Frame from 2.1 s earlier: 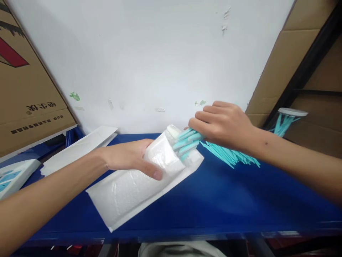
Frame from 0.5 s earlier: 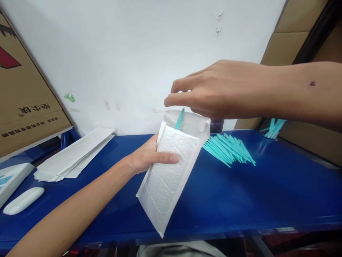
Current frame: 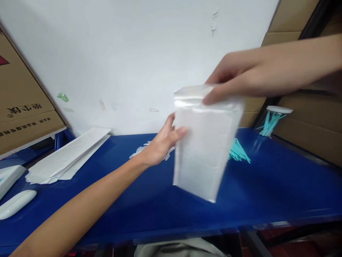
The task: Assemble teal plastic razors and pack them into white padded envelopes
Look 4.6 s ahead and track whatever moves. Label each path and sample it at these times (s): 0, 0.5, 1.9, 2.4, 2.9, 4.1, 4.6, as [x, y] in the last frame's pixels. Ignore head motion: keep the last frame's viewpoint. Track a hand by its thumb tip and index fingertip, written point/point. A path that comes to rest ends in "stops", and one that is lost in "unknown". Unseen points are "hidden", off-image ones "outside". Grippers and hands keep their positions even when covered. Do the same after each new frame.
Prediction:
white padded envelope: [204, 143] [270, 116] [253, 149] stops
bunch of teal razors: hidden hidden [212, 142] [203, 143] [181, 178] stops
left hand: [184, 129]/[185, 115] [119, 130]/[120, 130] [140, 149]/[141, 151] [140, 149]/[141, 151] [148, 155]/[151, 155] [174, 181]/[180, 164] [176, 187]/[181, 167]
right hand: [204, 94]/[218, 103] [295, 122]/[284, 118] [210, 148]/[219, 150] [205, 150]/[210, 153] [188, 186]/[191, 177] [190, 178]/[181, 178] [190, 183]/[176, 178]

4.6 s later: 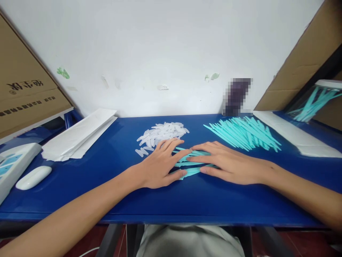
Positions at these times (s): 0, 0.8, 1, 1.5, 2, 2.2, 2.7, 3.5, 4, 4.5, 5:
left hand: [187, 173]/[193, 152] [183, 169]/[188, 148] [180, 160]/[186, 146] [178, 158]/[184, 145] [177, 156]/[183, 144] [177, 156]/[183, 144] [177, 156]/[183, 144] [178, 160]/[187, 154] [178, 164]/[184, 156] [176, 161]/[184, 150] [178, 164]/[183, 149]
right hand: [203, 171]/[187, 164] [203, 169]/[187, 161] [204, 169]/[189, 159] [204, 171]/[189, 160] [205, 174]/[189, 161] [204, 175]/[189, 162] [204, 173]/[189, 167] [204, 168]/[190, 157] [204, 170]/[190, 158] [204, 157]/[195, 146] [207, 146]/[205, 139]

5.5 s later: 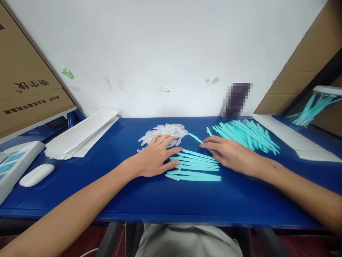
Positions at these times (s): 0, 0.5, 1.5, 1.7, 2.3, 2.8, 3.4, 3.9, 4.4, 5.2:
teal plastic razor: [200, 141] [197, 152] [197, 152] [196, 152] [198, 154] stops
pair of teal razors: hidden hidden hidden hidden hidden hidden [223, 134] [204, 140] [199, 141] [192, 139]
left hand: [179, 164]/[184, 150] [180, 166]/[187, 150] [176, 155]/[183, 145] stops
right hand: [211, 150]/[198, 147] [207, 155]/[194, 151] [205, 176]/[193, 169] [204, 170]/[190, 158] [203, 165]/[192, 152] [211, 145]/[206, 140] [222, 139]/[226, 137] [209, 144]/[205, 143] [204, 144]/[207, 147] [200, 143]/[190, 137]

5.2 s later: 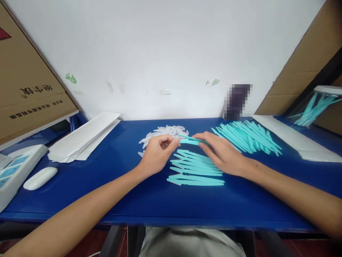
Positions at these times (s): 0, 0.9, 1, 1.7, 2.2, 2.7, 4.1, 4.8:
pair of teal razors: [193, 141] [206, 131] [205, 131] [194, 144] [190, 145] [189, 145] [192, 141] [196, 145]
translucent razor cap: hidden hidden hidden [176, 146] [176, 146] [177, 145] [183, 139] [189, 143]
left hand: [180, 140]/[178, 149] [172, 152]/[178, 148] [173, 152]/[176, 149] [175, 147]/[174, 146] [176, 147]/[176, 146] [175, 146]/[176, 146] [179, 145]/[183, 136] [166, 152]/[164, 149]
right hand: [201, 145]/[191, 139] [202, 140]/[198, 134] [202, 140]/[198, 136] [200, 146]/[193, 142] [199, 146]/[191, 143] [198, 146]/[189, 142] [199, 145]/[195, 141] [200, 154]/[200, 151]

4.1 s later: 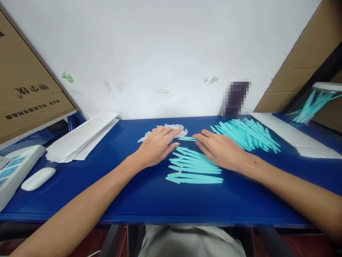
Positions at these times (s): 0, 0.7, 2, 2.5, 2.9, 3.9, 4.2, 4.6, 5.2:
teal plastic razor: [198, 154] [194, 153] [197, 152] [195, 138] [197, 138] [200, 133] [198, 135] [196, 140] [206, 130]
translucent razor cap: [181, 138] [187, 142] stops
translucent razor cap: hidden [162, 148] [169, 149] [169, 149] [168, 149] [163, 137] [169, 143] [182, 147] [192, 133]
left hand: [176, 144]/[180, 134] [164, 151]/[162, 148] [168, 150]/[171, 148] [169, 151]/[171, 149] [168, 151]/[170, 150] [168, 136]/[169, 134] [174, 145]/[163, 143] [187, 151]/[179, 148] [178, 145]/[175, 148]
right hand: [197, 143]/[193, 140] [198, 152]/[198, 150] [204, 155]/[206, 156] [201, 142]/[197, 141] [200, 143]/[192, 137] [200, 139]/[193, 136] [199, 140]/[193, 141] [188, 150]/[188, 155] [197, 134]/[196, 143]

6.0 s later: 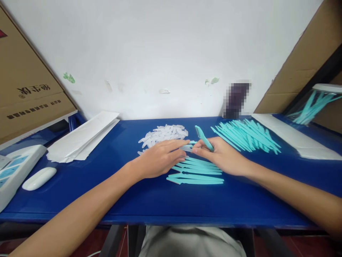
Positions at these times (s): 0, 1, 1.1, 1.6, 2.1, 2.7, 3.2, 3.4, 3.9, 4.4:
teal plastic razor: [205, 140] [196, 144] stops
translucent razor cap: [187, 148] [180, 149] [180, 149] [180, 149] [182, 150] [187, 147] hidden hidden hidden hidden
left hand: [184, 160]/[186, 159] [176, 152]/[174, 152] [176, 153]/[175, 151] [178, 153]/[176, 151] [180, 154]/[178, 151] [188, 157]/[187, 156] [190, 159]/[189, 157] [186, 158]/[187, 148] [158, 138]/[158, 140] [167, 149]/[169, 147]
right hand: [192, 149]/[195, 156] [200, 145]/[211, 156] [199, 146]/[211, 156] [198, 146]/[208, 155] [199, 145]/[207, 153] [196, 147]/[204, 157] [196, 149]/[202, 159] [198, 145]/[200, 151] [199, 144]/[202, 143] [196, 162]/[195, 158]

